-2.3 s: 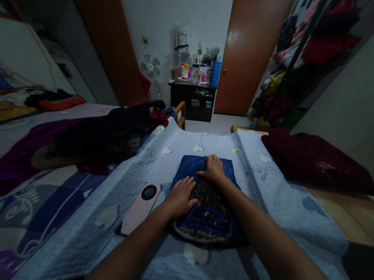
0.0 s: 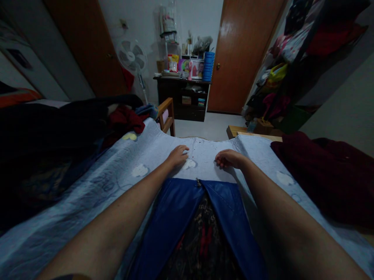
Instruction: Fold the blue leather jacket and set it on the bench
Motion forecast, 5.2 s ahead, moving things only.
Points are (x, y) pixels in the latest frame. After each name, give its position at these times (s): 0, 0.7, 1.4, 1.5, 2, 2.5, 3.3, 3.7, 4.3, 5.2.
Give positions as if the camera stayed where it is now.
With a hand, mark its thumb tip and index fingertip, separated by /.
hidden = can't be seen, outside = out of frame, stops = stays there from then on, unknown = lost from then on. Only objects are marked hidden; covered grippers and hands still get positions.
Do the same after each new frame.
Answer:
right hand: (217, 159)/(217, 158) (218, 138)/(212, 139) (199, 146)/(198, 141) (193, 157)/(191, 150) (191, 159)/(188, 150) (191, 151)/(192, 144) (199, 156)/(200, 146) (210, 155)/(214, 146) (204, 149)/(203, 143) (213, 150)/(219, 146)

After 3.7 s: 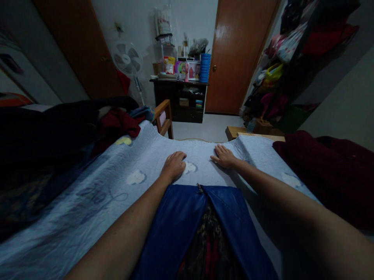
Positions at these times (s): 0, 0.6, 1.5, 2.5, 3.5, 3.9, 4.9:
right hand: (210, 157)/(215, 148) (204, 151)/(203, 145) (214, 151)/(219, 148) (218, 148)/(225, 141) (210, 152)/(217, 144) (216, 148)/(218, 142) (216, 167)/(225, 160)

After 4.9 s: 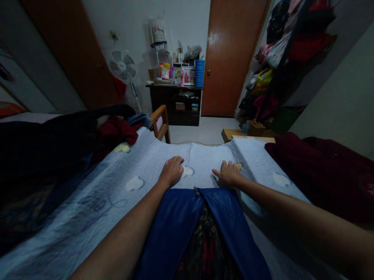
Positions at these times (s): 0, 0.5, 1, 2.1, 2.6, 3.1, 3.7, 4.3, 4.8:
left hand: (181, 168)/(185, 162) (181, 167)/(184, 162) (181, 167)/(184, 161) (189, 171)/(188, 164) (188, 227)/(187, 201) (177, 247)/(177, 233) (154, 242)/(156, 232) outside/(183, 237) outside/(184, 236)
right hand: (212, 170)/(221, 162) (206, 156)/(206, 152) (206, 156)/(206, 149) (208, 180)/(207, 172) (202, 242)/(203, 204) (204, 242)/(203, 206) (186, 265)/(186, 224) (185, 267)/(186, 227) (186, 264)/(187, 227)

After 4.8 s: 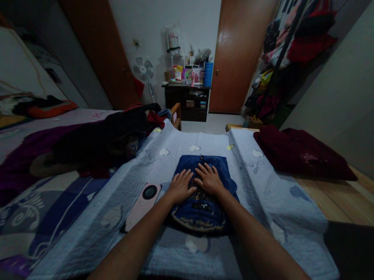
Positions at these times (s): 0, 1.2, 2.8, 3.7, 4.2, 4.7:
blue leather jacket: (202, 192) (202, 192) (203, 190) (201, 187) (201, 183) (200, 186)
left hand: (195, 188)/(193, 174) (193, 188)/(188, 178) (189, 179)/(187, 180) (192, 167)/(190, 161) (197, 159)/(201, 155) (199, 164)/(201, 153)
right hand: (195, 180)/(195, 170) (204, 180)/(205, 169) (223, 179)/(225, 181) (228, 183)/(225, 182) (216, 219)/(212, 205) (215, 228)/(213, 224)

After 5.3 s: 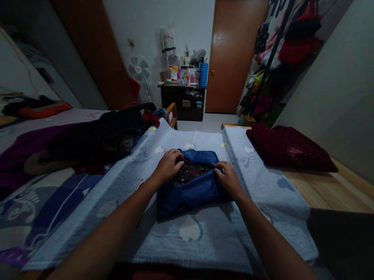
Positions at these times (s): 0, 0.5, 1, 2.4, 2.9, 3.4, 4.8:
left hand: (183, 162)/(184, 159) (171, 190)/(166, 178) (168, 188)/(161, 182) unknown
right hand: (215, 169)/(214, 168) (210, 165)/(216, 161) (210, 166)/(212, 166) (211, 165)/(211, 165) (211, 165)/(212, 164) (211, 165)/(212, 165) (218, 193)/(216, 191)

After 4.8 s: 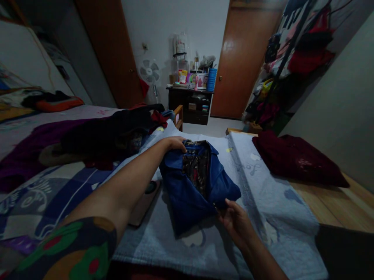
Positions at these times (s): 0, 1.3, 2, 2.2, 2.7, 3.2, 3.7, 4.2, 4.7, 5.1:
blue leather jacket: (198, 182) (198, 186) (201, 190) (202, 193) stops
left hand: (186, 154)/(190, 150) (174, 190)/(164, 182) (184, 190)/(178, 175) (184, 193)/(179, 179) (205, 209)/(210, 199) (205, 216)/(209, 198) (206, 215)/(208, 209) (206, 216)/(210, 210) (208, 206)/(213, 202) (214, 204)/(218, 201)
right hand: (224, 199)/(221, 197) (224, 184)/(220, 187) (225, 193)/(222, 184) (227, 199)/(224, 192) (225, 184)/(221, 175) (218, 178)/(214, 178) (224, 183)/(228, 180) (226, 184)/(230, 184) (227, 181)/(228, 179) (227, 176)/(226, 174)

